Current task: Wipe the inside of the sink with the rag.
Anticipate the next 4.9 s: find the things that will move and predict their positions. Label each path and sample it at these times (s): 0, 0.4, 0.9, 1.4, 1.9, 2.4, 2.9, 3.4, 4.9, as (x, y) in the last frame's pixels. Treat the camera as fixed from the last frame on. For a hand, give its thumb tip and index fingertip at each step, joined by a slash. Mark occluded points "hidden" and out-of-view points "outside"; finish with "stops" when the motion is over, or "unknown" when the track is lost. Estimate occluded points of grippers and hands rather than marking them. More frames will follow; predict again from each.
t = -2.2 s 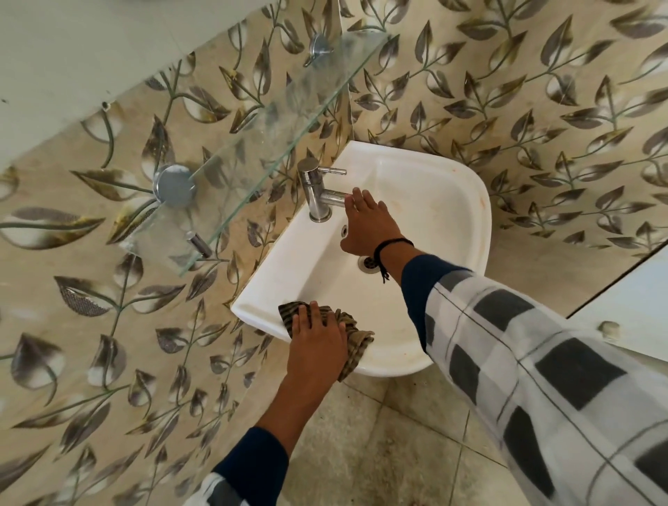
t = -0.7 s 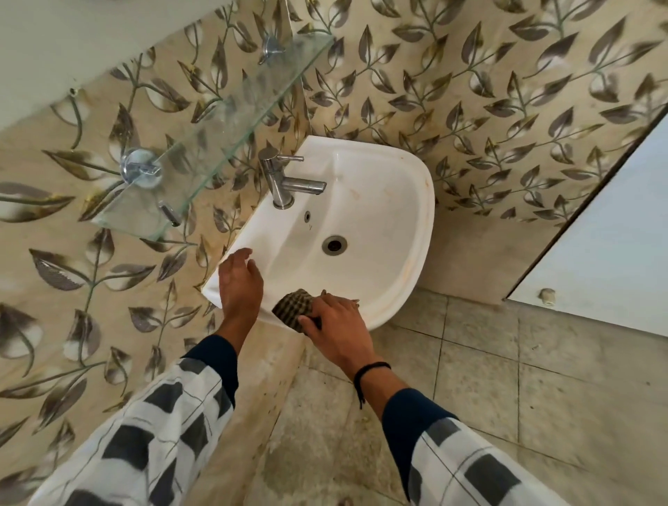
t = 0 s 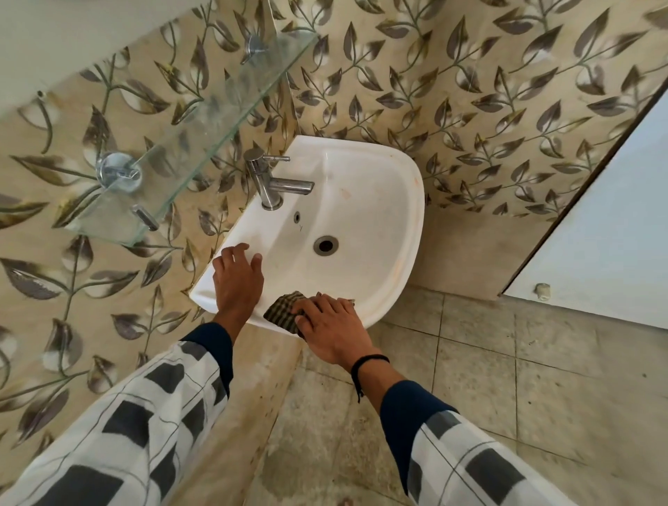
dark checkered rag: (300, 313) (325, 312) (356, 298) (369, 287) (375, 288) (377, 286) (384, 276) (383, 278) (400, 231)
left hand: (256, 257)/(243, 249) (251, 261)/(249, 262) (255, 263)/(246, 259) (254, 262)/(246, 262) (255, 261)/(244, 263) (254, 261)/(243, 263) (255, 261)/(242, 263) (262, 259)/(245, 255) (267, 255)/(254, 250)
right hand: (302, 315)/(297, 310) (318, 311)/(327, 316) (355, 297)/(373, 269) (364, 281)/(383, 257) (367, 287)/(384, 265) (369, 286)/(377, 272) (374, 281)/(398, 254) (374, 286)/(398, 258) (410, 231)/(405, 202)

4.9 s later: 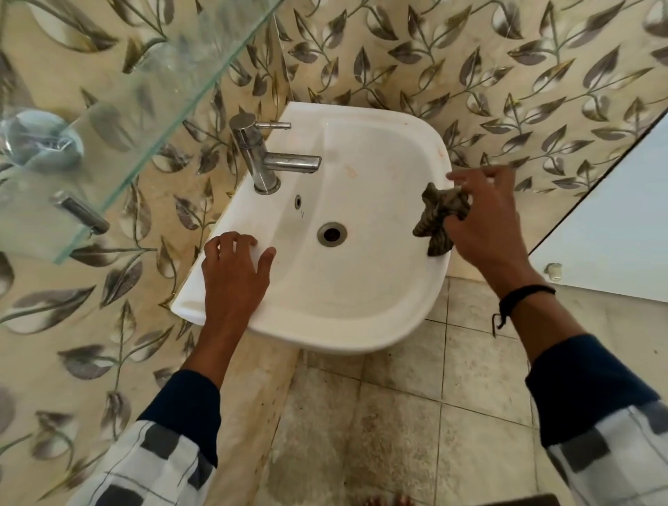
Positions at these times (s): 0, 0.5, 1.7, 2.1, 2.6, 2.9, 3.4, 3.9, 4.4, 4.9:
dark checkered rag: (441, 216) (428, 252) (435, 207) (434, 207) (434, 209) (434, 207) (433, 194) (433, 179) (430, 172) (428, 156)
left hand: (268, 251)/(251, 246) (266, 252)/(249, 247) (265, 251)/(249, 247) (269, 243)/(255, 230) (327, 158)/(325, 145) (355, 143)/(348, 141) (356, 153)/(341, 154) (347, 153)/(338, 157) stops
right hand: (455, 216)/(450, 178) (404, 280)/(421, 260) (426, 226)/(438, 198) (425, 225)/(435, 196) (423, 226)/(433, 198) (425, 226)/(434, 198) (424, 210)/(433, 182) (426, 199)/(434, 172) (427, 193)/(430, 167) (424, 176)/(430, 150)

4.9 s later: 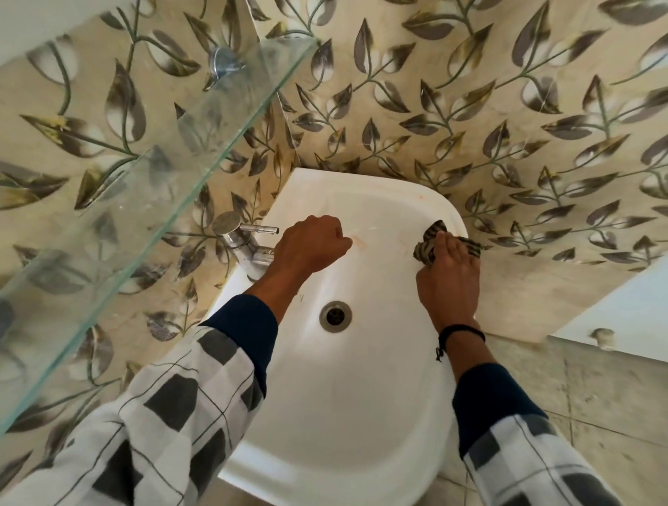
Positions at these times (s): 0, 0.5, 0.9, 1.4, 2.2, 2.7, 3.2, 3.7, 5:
dark checkered rag: (444, 245) (447, 257) (446, 248) (439, 225) (433, 219) (436, 226) (439, 229) (441, 229) (413, 201)
left hand: (346, 239)/(337, 241) (350, 240)/(335, 238) (351, 233)/(334, 230) (348, 231)/(333, 228) (350, 229)/(334, 223) (350, 228)/(333, 225) (350, 227)/(332, 226) stops
right hand: (438, 269)/(446, 237) (439, 282)/(448, 247) (439, 268)/(445, 233) (435, 247)/(440, 212) (430, 234)/(435, 204) (434, 244)/(437, 211) (434, 246)/(438, 212) (434, 246)/(439, 212) (413, 212)/(413, 187)

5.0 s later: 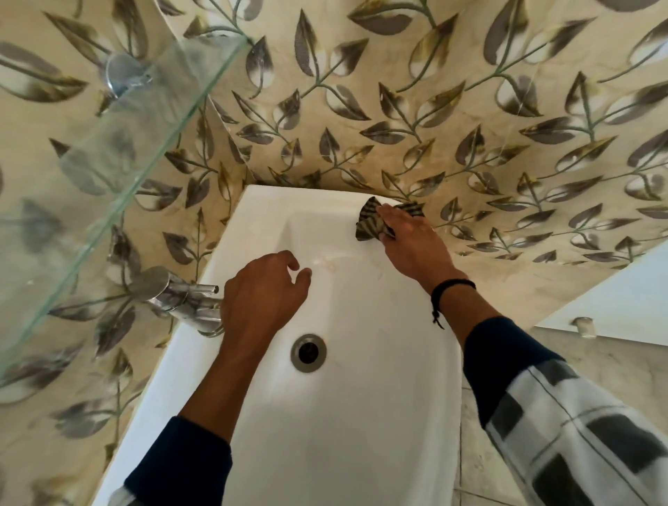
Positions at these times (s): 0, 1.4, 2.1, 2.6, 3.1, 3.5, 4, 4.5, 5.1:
dark checkered rag: (384, 219) (313, 204) (295, 201) (288, 200) (276, 202) (270, 201) (321, 205) (375, 212) (411, 250)
left hand: (304, 265)/(293, 264) (308, 268)/(293, 251) (310, 269)/(296, 243) (308, 267)/(296, 256) (308, 269)/(297, 257) (307, 269)/(297, 260) (303, 268)/(294, 263) (306, 273)/(297, 264) (308, 273)/(296, 269)
right hand: (385, 232)/(383, 203) (327, 215)/(314, 192) (300, 208)/(285, 190) (286, 209)/(278, 194) (276, 209)/(265, 193) (272, 209)/(260, 193) (328, 216)/(318, 191) (379, 225)/(377, 198) (409, 266)/(419, 237)

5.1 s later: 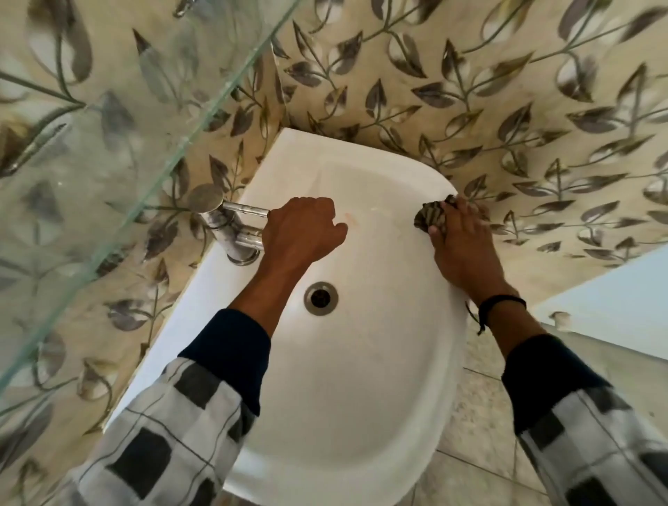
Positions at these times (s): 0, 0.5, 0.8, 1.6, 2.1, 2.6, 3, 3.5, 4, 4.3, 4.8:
dark checkered rag: (438, 215) (445, 224) (445, 217) (440, 303) (443, 275) (445, 267) (444, 283) (440, 307) (434, 320) (417, 339) (412, 342)
left hand: (341, 220)/(328, 215) (342, 223)/(329, 216) (341, 223)/(330, 217) (341, 224)/(329, 217) (342, 227)/(329, 220) (342, 226)/(331, 217) (343, 227)/(331, 216) (346, 226)/(331, 217) (338, 225)/(328, 217) (330, 229)/(321, 226) (333, 228)/(328, 229)
right hand: (435, 228)/(448, 204) (441, 235)/(456, 213) (439, 226)/(451, 206) (433, 319)/(452, 294) (436, 291)/(456, 267) (436, 284)/(456, 259) (437, 300)/(457, 275) (432, 325)/(453, 297) (418, 333)/(420, 311) (396, 353)/(401, 343) (405, 350)/(397, 341)

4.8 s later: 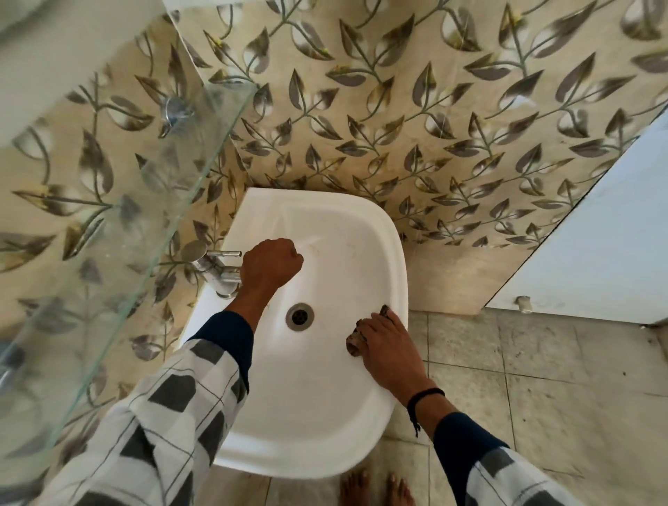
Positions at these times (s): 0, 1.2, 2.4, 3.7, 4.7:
dark checkered rag: (368, 333) (371, 225) (348, 208) (291, 200) (256, 212)
right hand: (363, 339)/(358, 334) (381, 232)/(375, 213) (345, 201)/(353, 201) (288, 195)/(289, 190) (255, 213)/(244, 199)

